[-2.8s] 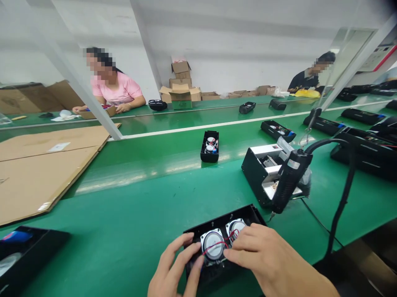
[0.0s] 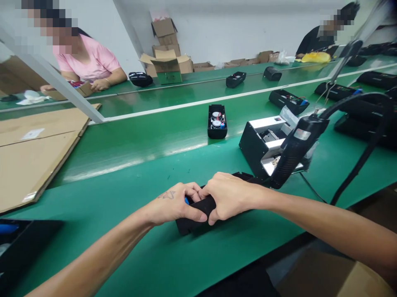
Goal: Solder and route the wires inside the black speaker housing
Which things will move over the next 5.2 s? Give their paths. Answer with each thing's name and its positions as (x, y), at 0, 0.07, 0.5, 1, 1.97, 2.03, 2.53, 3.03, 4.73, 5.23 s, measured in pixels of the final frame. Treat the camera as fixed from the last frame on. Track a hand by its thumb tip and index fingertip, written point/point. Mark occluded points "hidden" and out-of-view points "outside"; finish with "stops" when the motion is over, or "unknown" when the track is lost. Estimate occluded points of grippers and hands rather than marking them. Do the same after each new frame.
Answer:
black speaker housing: (214, 205) (214, 205) (214, 204) (215, 206) (210, 197) (211, 201) (216, 212) (224, 207) (226, 202) (220, 201)
black electric screwdriver: (297, 148) (297, 148) (297, 148) (297, 148) (297, 148) (297, 148) (302, 158) (386, 122) hidden hidden
left hand: (207, 220)/(194, 214) (207, 220)/(194, 215) (207, 220)/(196, 214) (208, 224)/(198, 218) (196, 216)/(198, 216) (195, 220)/(200, 222) (197, 231)/(202, 234) (213, 226)/(211, 226) (217, 226)/(223, 217) (217, 224)/(215, 226)
right hand: (207, 226)/(212, 208) (208, 226)/(214, 208) (209, 226)/(214, 207) (208, 229)/(212, 213) (267, 216)/(263, 197) (290, 194)/(291, 174) (271, 166)/(274, 158) (319, 129)/(335, 121) unknown

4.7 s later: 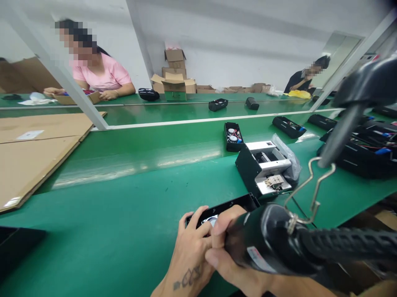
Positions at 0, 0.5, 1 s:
black speaker housing: (222, 219) (216, 218) (217, 229)
left hand: (212, 244)/(219, 235) (212, 242)/(210, 245) (222, 260)/(217, 240)

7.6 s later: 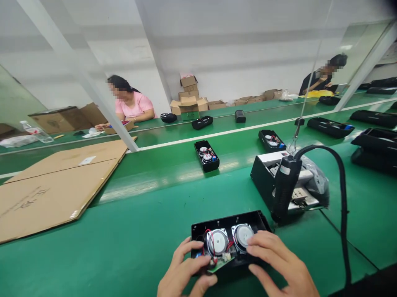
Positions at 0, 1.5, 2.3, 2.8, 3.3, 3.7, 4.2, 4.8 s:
black speaker housing: (230, 243) (232, 255) (233, 253) (233, 254) (228, 240) stops
right hand: (255, 257)/(249, 252) (246, 273)/(238, 288) (247, 289)/(235, 289) (249, 286)/(237, 288) (224, 267)/(222, 249) (220, 261)/(217, 240) (221, 262)/(220, 241) (217, 266)/(217, 245)

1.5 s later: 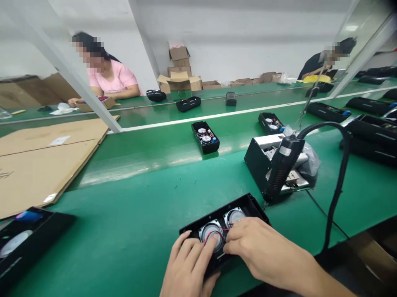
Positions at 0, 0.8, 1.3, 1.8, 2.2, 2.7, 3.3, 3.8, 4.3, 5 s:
black speaker housing: (223, 233) (224, 231) (224, 232) (220, 220) (218, 217) (217, 217) (219, 218) (219, 218) (222, 222) hidden
black electric screwdriver: (282, 167) (282, 167) (282, 167) (282, 167) (282, 167) (282, 167) (282, 167) (282, 167) (282, 167) (312, 176)
left hand: (213, 256)/(215, 237) (216, 256)/(219, 240) (212, 256)/(219, 243) (211, 243)/(209, 220) (208, 234)/(205, 216) (208, 232)/(205, 215) (210, 236)/(203, 217) (210, 234)/(204, 216) (211, 244)/(209, 220) unknown
right hand: (236, 248)/(228, 261) (236, 261)/(224, 262) (238, 258)/(226, 261) (215, 244)/(213, 228) (211, 239)/(209, 220) (212, 240)/(211, 221) (208, 243)/(209, 225) (207, 243)/(211, 224) (214, 235)/(210, 226) (282, 182)/(288, 171)

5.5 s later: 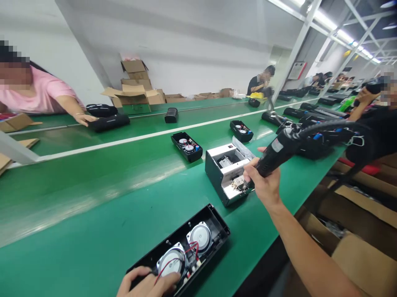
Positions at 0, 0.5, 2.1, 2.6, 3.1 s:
black speaker housing: hidden (188, 253) (179, 258) (178, 261) (177, 264)
black electric screwdriver: (275, 155) (287, 193) (231, 248) (272, 154) (301, 198)
right hand: (246, 163)/(254, 152) (253, 214)/(257, 178) (187, 255)/(196, 214) (243, 159)/(252, 156) (252, 213)/(256, 192)

